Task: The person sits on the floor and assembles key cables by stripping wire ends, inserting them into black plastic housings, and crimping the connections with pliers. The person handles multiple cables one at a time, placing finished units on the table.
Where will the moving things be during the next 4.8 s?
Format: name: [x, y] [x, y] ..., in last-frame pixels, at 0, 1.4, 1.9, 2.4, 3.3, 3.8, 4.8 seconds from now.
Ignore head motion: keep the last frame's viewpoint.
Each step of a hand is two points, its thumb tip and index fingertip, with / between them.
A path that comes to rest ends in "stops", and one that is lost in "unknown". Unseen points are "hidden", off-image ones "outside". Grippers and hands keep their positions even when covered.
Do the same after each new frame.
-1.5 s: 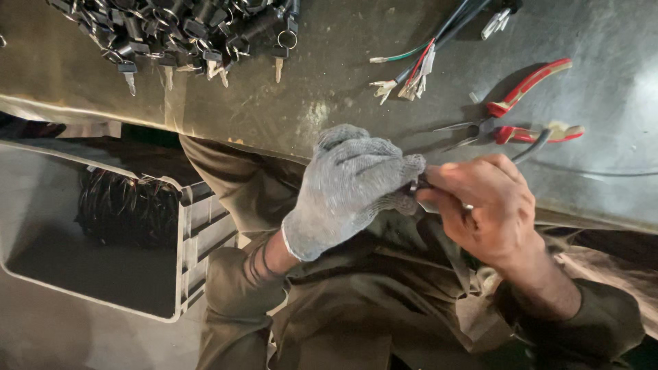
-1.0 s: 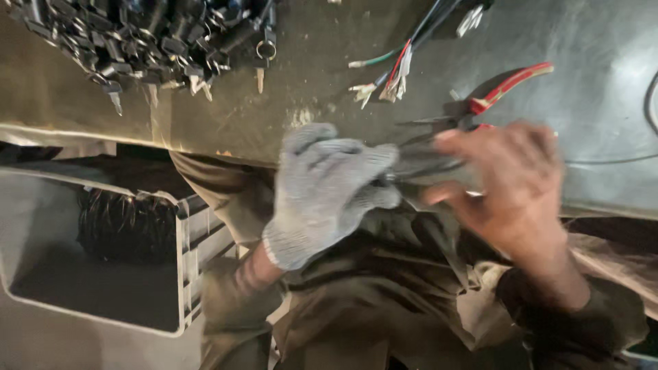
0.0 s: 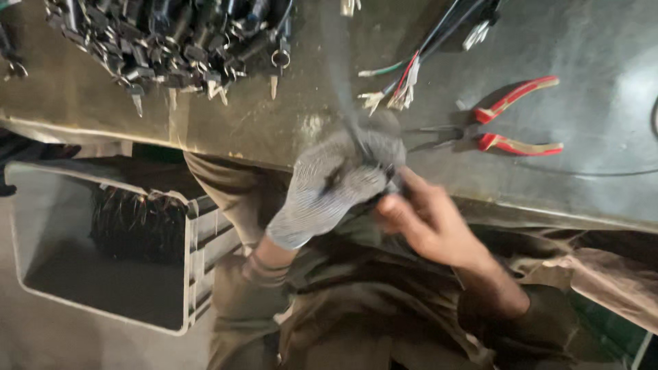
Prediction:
red-handled needle-nose pliers: [484, 129] [484, 129] [484, 129] [484, 129] [457, 184] [443, 188] [452, 190]
black key switch cable: [358, 136] [382, 131] [371, 189] [410, 139] [447, 139] [481, 158] [456, 142]
left hand: [380, 178]/[383, 157] [417, 199]/[411, 176] [405, 225]/[413, 193] [412, 198]/[408, 153] [397, 209]/[409, 173] [412, 214]/[413, 166] [427, 209]/[406, 150]
right hand: [389, 203]/[385, 164] [422, 191]/[410, 192] [419, 211]/[392, 198] [411, 178]/[434, 150] [431, 189]/[433, 167] [427, 185]/[439, 168] [433, 188]/[453, 172]

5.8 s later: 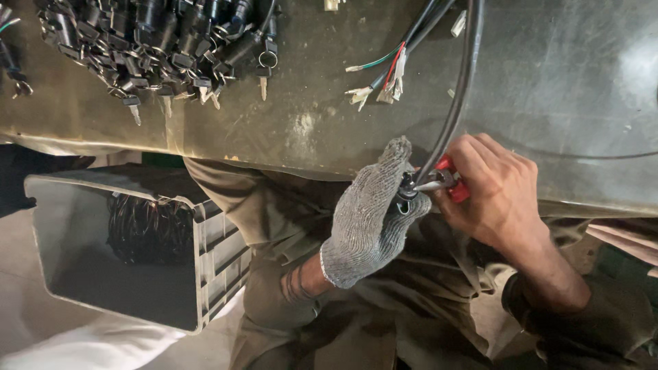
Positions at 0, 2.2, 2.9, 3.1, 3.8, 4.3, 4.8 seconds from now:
red-handled needle-nose pliers: [450, 180] [487, 109] stops
black key switch cable: [450, 125] outside stops
black key switch cable: hidden hidden [455, 102] [500, 109] [370, 189] [486, 257] [381, 140]
left hand: [428, 205]/[402, 149] [391, 138]/[383, 75] [406, 198]/[407, 173] [403, 188]/[405, 173] [380, 197]/[381, 181] [452, 262]/[454, 245] [385, 170]/[390, 142]
right hand: [439, 185]/[454, 162] outside [439, 172]/[425, 137] [444, 170]/[451, 129] [384, 212]/[382, 175] [634, 262]/[615, 219] [394, 185]/[384, 169]

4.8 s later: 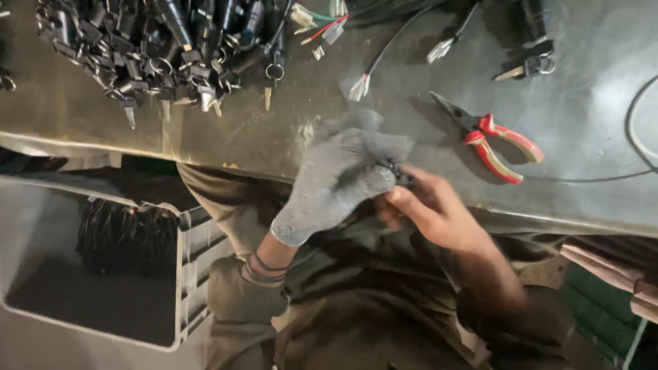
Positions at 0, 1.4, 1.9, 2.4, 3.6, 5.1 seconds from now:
red-handled needle-nose pliers: [479, 129] [479, 129] [479, 129] [479, 129] [441, 181] [432, 189]
black key switch cable: [378, 154] [393, 145] [348, 184] [394, 107] [481, 179] [492, 167]
left hand: [384, 183]/[389, 157] [425, 216]/[441, 175] [407, 222]/[419, 205] [392, 170]/[401, 130] [415, 243]/[414, 157] [410, 234]/[421, 170]
right hand: [388, 199]/[378, 182] [424, 196]/[419, 200] [425, 221]/[390, 193] [402, 207]/[430, 158] [417, 184]/[443, 170] [404, 187]/[420, 169]

